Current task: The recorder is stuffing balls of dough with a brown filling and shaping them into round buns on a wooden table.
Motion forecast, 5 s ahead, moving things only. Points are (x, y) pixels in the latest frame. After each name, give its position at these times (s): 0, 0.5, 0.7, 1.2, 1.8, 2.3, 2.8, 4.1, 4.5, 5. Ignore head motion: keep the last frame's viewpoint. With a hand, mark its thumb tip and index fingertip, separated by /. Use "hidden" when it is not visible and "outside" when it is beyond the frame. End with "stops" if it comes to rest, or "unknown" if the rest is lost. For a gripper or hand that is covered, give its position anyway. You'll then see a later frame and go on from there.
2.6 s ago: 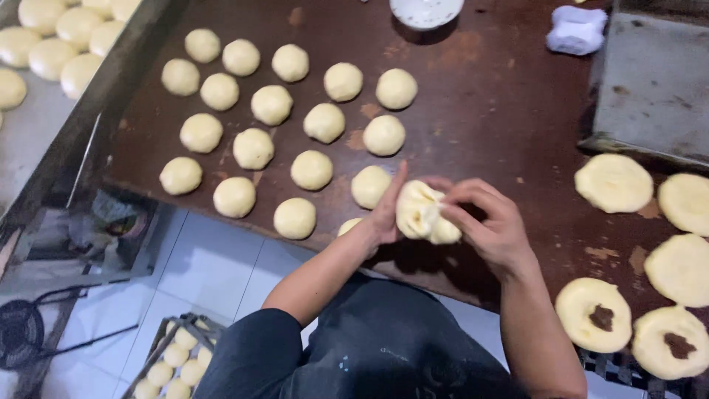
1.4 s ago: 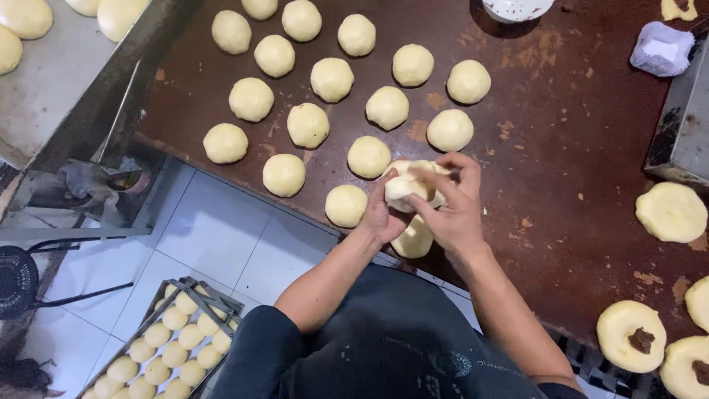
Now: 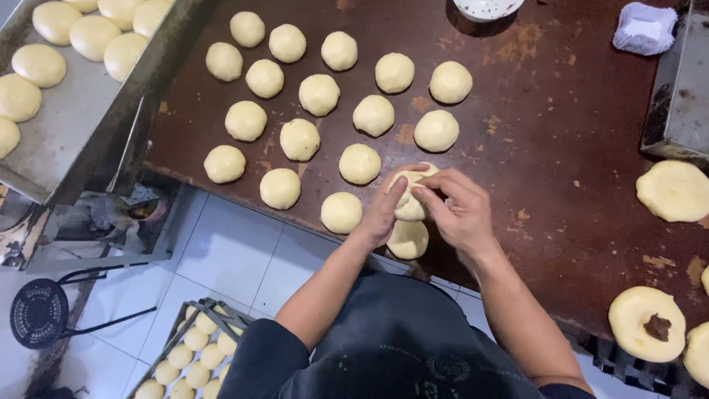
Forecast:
filled dough bun: (412, 195) (413, 191) (413, 190) (420, 192) (366, 209) (240, 116) (212, 103) (234, 109) (228, 114) (234, 105)
left hand: (404, 179)/(422, 169) (370, 172)/(412, 147) (397, 179)/(419, 171) (400, 185)/(417, 170) (336, 181)/(362, 182) (208, 113)/(197, 93) (208, 99)/(136, 65) (207, 87)/(198, 75) (182, 86)/(156, 95) (191, 70)/(184, 63)
right hand: (416, 194)/(420, 184) (422, 197)/(429, 187) (409, 211)/(423, 171) (425, 202)/(436, 181) (336, 233)/(326, 204) (340, 164)/(348, 134) (383, 168)/(394, 147) (369, 172)/(371, 160) (376, 172)/(379, 159) (368, 171)/(372, 160)

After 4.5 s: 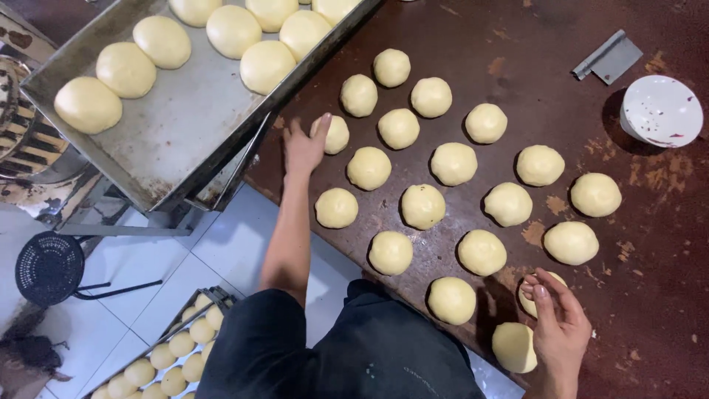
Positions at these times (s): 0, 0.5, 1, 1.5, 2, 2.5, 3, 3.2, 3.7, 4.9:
filled dough bun: (331, 134) (342, 129) (335, 131) (336, 126) (320, 116) stops
filled dough bun: outside outside outside outside outside outside outside outside outside (619, 377)
left hand: (328, 114)/(290, 109) (345, 102)/(332, 87) (327, 105)/(303, 105) (350, 132)/(345, 111) (546, 274)/(557, 245) outside outside outside (663, 380)/(684, 385) (598, 336)/(604, 333)
right hand: (540, 289)/(540, 273) (534, 286)/(533, 271) (555, 312)/(554, 294) (579, 327)/(579, 310) (646, 382)/(650, 364) outside outside outside outside (605, 396)/(639, 370)

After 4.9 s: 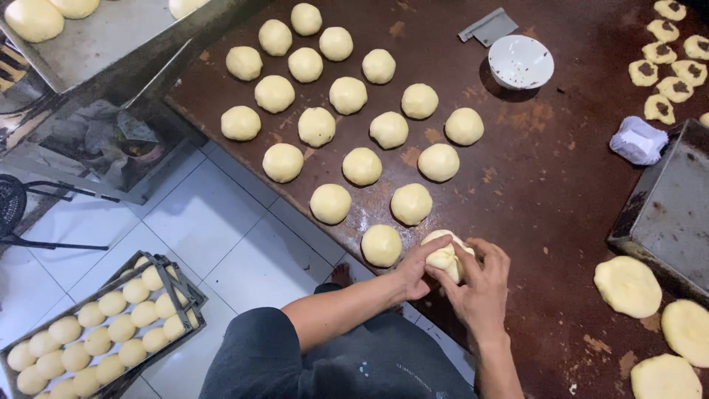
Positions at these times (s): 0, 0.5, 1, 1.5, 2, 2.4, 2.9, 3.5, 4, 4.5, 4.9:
filled dough bun: (444, 256) (457, 267) (445, 263) (439, 256) (455, 267) (443, 263) (460, 269) (453, 270) (456, 262) (468, 247) (433, 270)
left hand: (446, 237)/(457, 240) (428, 222)/(472, 244) (447, 250)/(457, 244) (450, 245)/(453, 239) (431, 226)/(472, 236) (455, 250)/(457, 244) (438, 224)/(476, 244) (445, 230)/(478, 248) (456, 232)/(470, 225) (443, 218)/(474, 210) (415, 220)/(452, 247)
right hand: (433, 273)/(456, 244) (480, 271)/(482, 264) (457, 271)/(466, 250) (447, 268)/(456, 257) (478, 272)/(476, 265) (452, 269)/(460, 261) (485, 267)/(484, 264) (476, 268)/(477, 264) (474, 255)/(481, 251) (473, 248)/(484, 241) (426, 284)/(430, 254)

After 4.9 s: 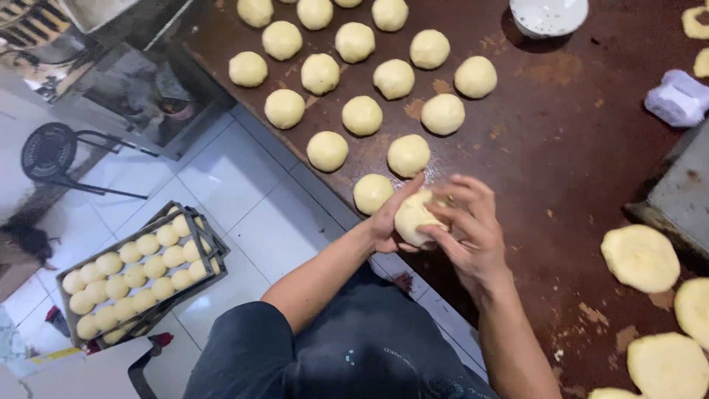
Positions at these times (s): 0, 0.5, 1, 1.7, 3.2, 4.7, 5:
filled dough bun: (420, 218) (371, 191) (195, 40) (206, 39) (213, 39) stops
filled dough bun: (615, 395) (615, 395) (615, 395) (615, 395) (615, 395) (535, 338) (470, 279)
left hand: (415, 174)/(450, 204) (362, 166)/(385, 167) (205, 43)/(193, 3) (215, 31)/(196, 8) (462, 198)/(470, 183) (507, 240)/(544, 266) (465, 238)/(480, 272)
right hand: (416, 237)/(424, 206) (362, 187)/(385, 138) (381, 156)/(402, 131) (481, 266)/(503, 269) (549, 322)/(566, 324) (539, 348)/(543, 339) (446, 303)/(476, 266)

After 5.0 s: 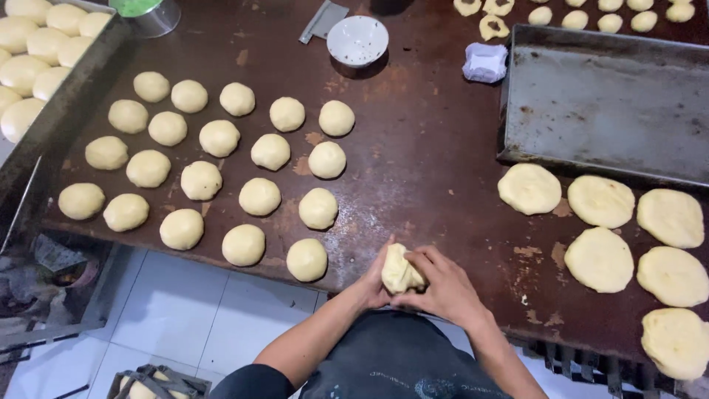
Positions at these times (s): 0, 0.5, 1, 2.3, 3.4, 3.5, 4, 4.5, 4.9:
filled dough bun: (401, 269) (393, 257) (383, 247) (398, 245) (401, 253) (398, 249) (389, 226) (388, 241) (394, 252)
left hand: (390, 236)/(419, 257) (378, 226)/(414, 237) (386, 233)/(396, 228) (400, 235)/(403, 225) (371, 225)/(415, 227) (383, 228)/(407, 230) (389, 218)/(395, 204) (376, 206)/(408, 222) (388, 222)/(412, 238)
right hand: (394, 302)/(403, 255) (403, 255)/(406, 244) (391, 251)/(401, 239) (403, 247)/(413, 225) (407, 245)/(408, 238) (407, 245)/(407, 231) (403, 238)/(411, 214) (398, 262)/(398, 232) (398, 261)/(398, 231)

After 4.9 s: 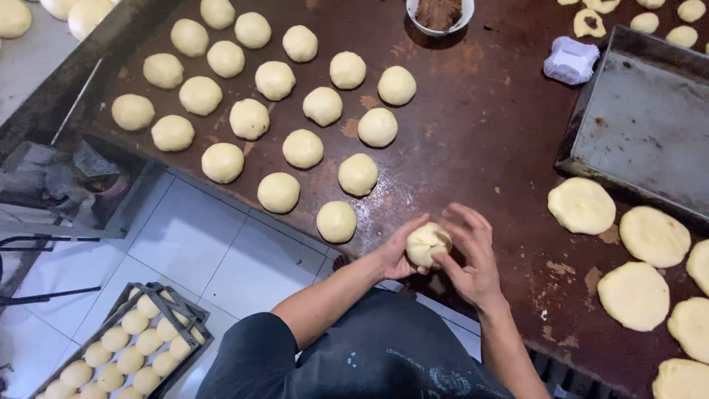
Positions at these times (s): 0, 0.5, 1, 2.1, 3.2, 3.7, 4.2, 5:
filled dough bun: (428, 245) (446, 229) (438, 230) (372, 17) (363, 19) stops
white bowl: (440, 11) (440, 11) (440, 11) (440, 11) outside (491, 50) (505, 94) (509, 64)
lump of brown filling: hidden hidden hidden hidden hidden hidden (503, 96) (532, 109)
left hand: (424, 213)/(446, 234) (449, 252)/(474, 230) (455, 243)/(434, 202) (392, 36)/outside (431, 12)/(425, 5) (467, 67)/(467, 55) (479, 105)/(481, 93) (481, 91)/(473, 91)
right hand: (431, 254)/(439, 224) (481, 251)/(494, 227) (485, 256)/(493, 237) (453, 263)/(473, 259) (461, 263)/(478, 256) (488, 211)/(503, 199) (496, 110)/(512, 65) (540, 111)/(544, 94)

